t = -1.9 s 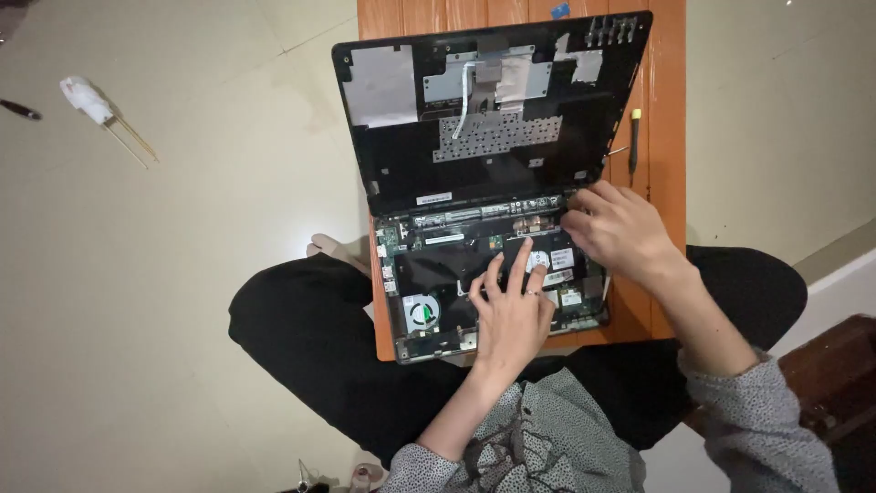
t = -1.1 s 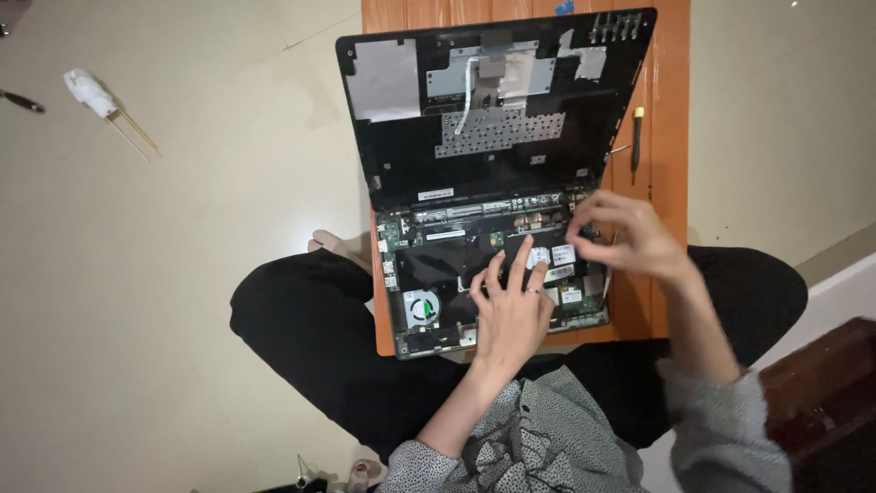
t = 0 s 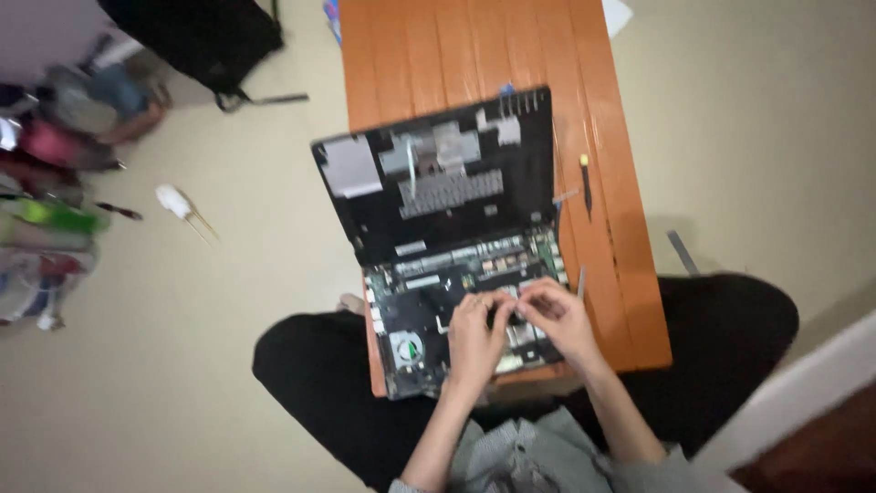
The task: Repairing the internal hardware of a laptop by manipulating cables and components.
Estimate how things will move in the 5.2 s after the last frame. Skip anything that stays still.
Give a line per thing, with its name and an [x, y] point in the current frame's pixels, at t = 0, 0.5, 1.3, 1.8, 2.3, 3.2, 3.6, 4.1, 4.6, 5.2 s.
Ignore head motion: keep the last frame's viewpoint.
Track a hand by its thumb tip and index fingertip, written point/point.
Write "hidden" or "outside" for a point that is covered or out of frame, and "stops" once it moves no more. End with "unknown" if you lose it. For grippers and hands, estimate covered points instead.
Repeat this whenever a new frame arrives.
left hand: [515, 305]/[512, 309] [522, 259]/[519, 258] [535, 253]/[530, 258] [521, 256]/[531, 260] [523, 265]/[534, 258] [517, 268]/[515, 262] [527, 270]/[524, 266] [533, 279]/[533, 276] [530, 278]/[528, 276] [525, 274]/[527, 271]
right hand: [518, 307]/[520, 303] [518, 310]/[519, 309] [520, 309]/[521, 311] [522, 310]/[523, 311] [523, 323]/[523, 315] [517, 320]/[518, 318] [536, 297]/[535, 289] [540, 280]/[535, 271] stops

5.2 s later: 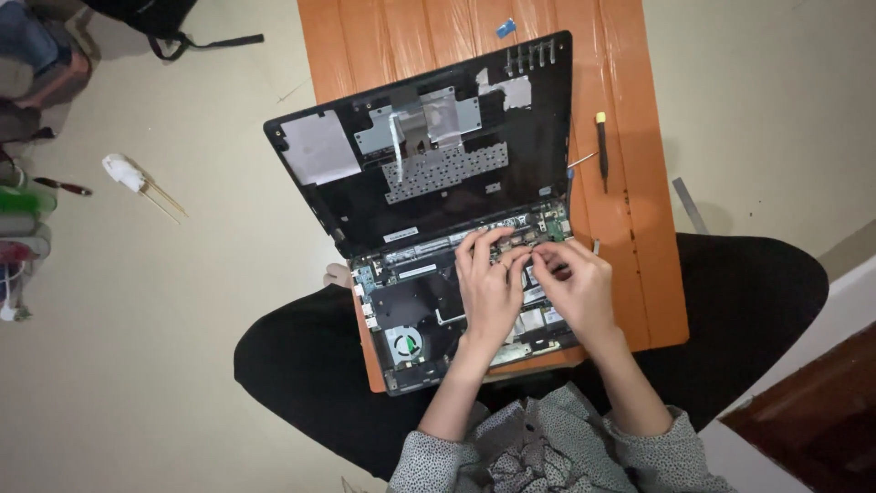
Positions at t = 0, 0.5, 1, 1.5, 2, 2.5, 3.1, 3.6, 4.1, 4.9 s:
black precision screwdriver with blue cap: [569, 185] [569, 185] [569, 185] [569, 185] [569, 185] [569, 185] [569, 185] [569, 185] [569, 185] [618, 178]
left hand: [528, 256]/[530, 252] [525, 256]/[528, 251] [515, 252]/[520, 244] [505, 251]/[510, 241] [499, 248]/[503, 237] [495, 249]/[501, 236] [525, 261]/[507, 226] [523, 258]/[517, 247] [520, 258]/[519, 251] [508, 257]/[516, 253]
right hand: [537, 258]/[536, 252] [534, 256]/[531, 250] [536, 253]/[531, 247] [535, 248]/[531, 247] [539, 239]/[550, 248] [548, 230]/[557, 219] [540, 233]/[553, 226] [616, 154]/[624, 157] [601, 154]/[612, 146] [643, 153]/[629, 162]

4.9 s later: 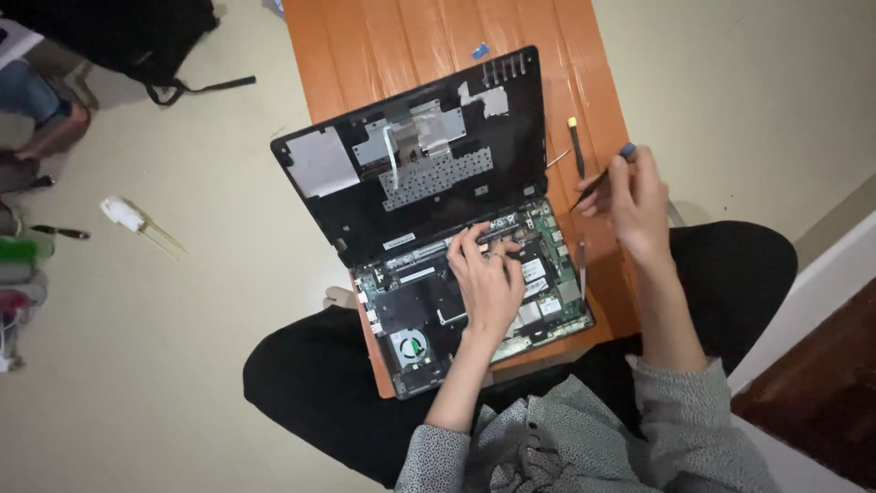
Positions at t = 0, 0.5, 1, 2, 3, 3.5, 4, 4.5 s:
black precision screwdriver with blue cap: [602, 178] [557, 229] [552, 232] [544, 245] [544, 248] [544, 241] stops
left hand: [507, 260]/[515, 256] [509, 261]/[517, 259] [509, 263]/[516, 257] [528, 257]/[521, 248] [519, 272]/[511, 246] [529, 253]/[524, 245] [529, 249]/[519, 247] [529, 247]/[517, 233]
right hand: [622, 155]/[610, 165] [546, 230]/[546, 228] [543, 231]/[541, 232] [524, 241]/[537, 240] stops

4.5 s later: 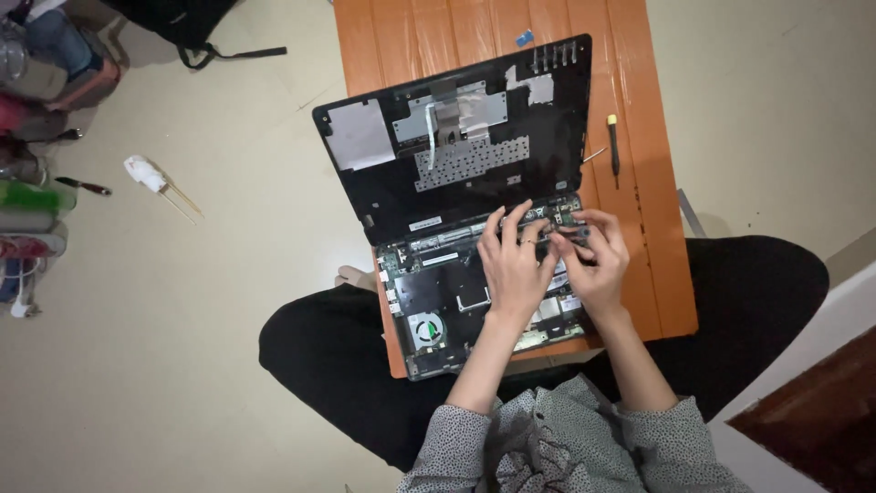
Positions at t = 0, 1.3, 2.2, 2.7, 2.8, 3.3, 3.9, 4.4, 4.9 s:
black precision screwdriver with blue cap: [569, 233] [573, 233] [577, 237] [564, 228] [563, 229] [566, 236] [589, 234] [582, 237] [532, 285]
left hand: [556, 240]/[546, 224] [553, 239]/[549, 229] [550, 241]/[544, 234] [550, 239]/[547, 236] [549, 240]/[546, 236] [550, 240]/[547, 236] [466, 265]/[468, 247] [410, 306]/[378, 288] [411, 305]/[383, 282]
right hand: [554, 233]/[560, 230] [553, 230]/[556, 226] [548, 235]/[560, 234] [555, 234]/[561, 233] [554, 235]/[563, 236] [554, 237]/[554, 232] [577, 228]/[574, 229] [572, 232]/[567, 228] [514, 270]/[505, 260]

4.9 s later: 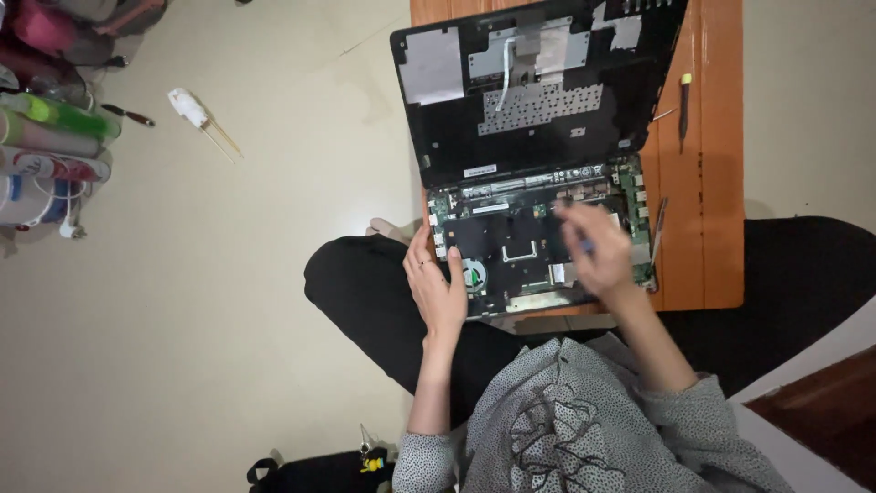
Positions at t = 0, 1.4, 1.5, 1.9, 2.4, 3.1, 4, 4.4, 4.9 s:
black precision screwdriver with blue cap: [582, 240] [512, 261] [519, 264] [671, 233] [667, 251] stops
left hand: [456, 249]/[429, 224] [479, 252]/[467, 221] [479, 251]/[466, 221] [477, 247]/[474, 222] [462, 249]/[471, 223] [446, 253]/[435, 228] [452, 254]/[444, 229] stops
right hand: [564, 223]/[555, 212] [505, 257]/[498, 237] [509, 259]/[502, 242] [683, 212]/[679, 197] [683, 256]/[671, 235] [706, 237]/[708, 222] [726, 233]/[732, 221] [712, 203]/[724, 203] [725, 243]/[728, 224]

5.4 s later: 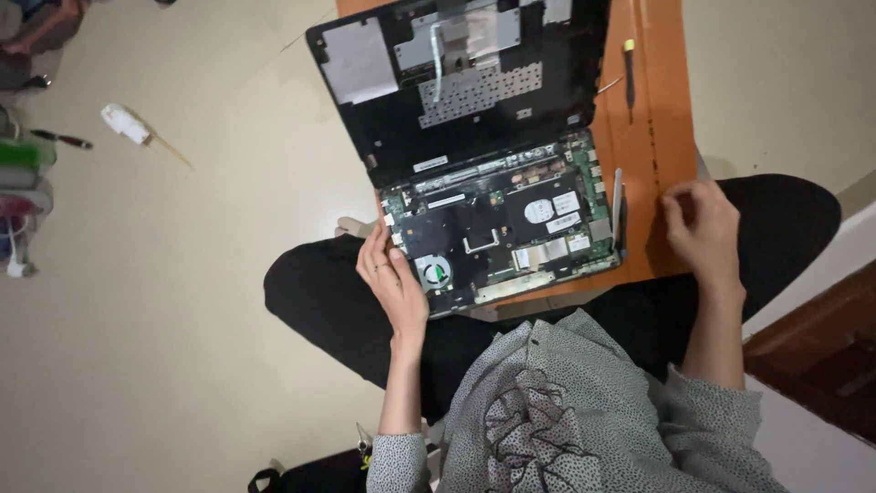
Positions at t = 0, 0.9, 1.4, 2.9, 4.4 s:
left hand: [396, 252]/[389, 229] [387, 250]/[394, 231] [466, 262]/[422, 220] [463, 261]/[433, 222] [468, 262]/[419, 219]
right hand: [671, 202]/[672, 198] [532, 249]/[524, 242] [527, 263]/[523, 254] [507, 288]/[499, 279] [489, 283]/[488, 268]

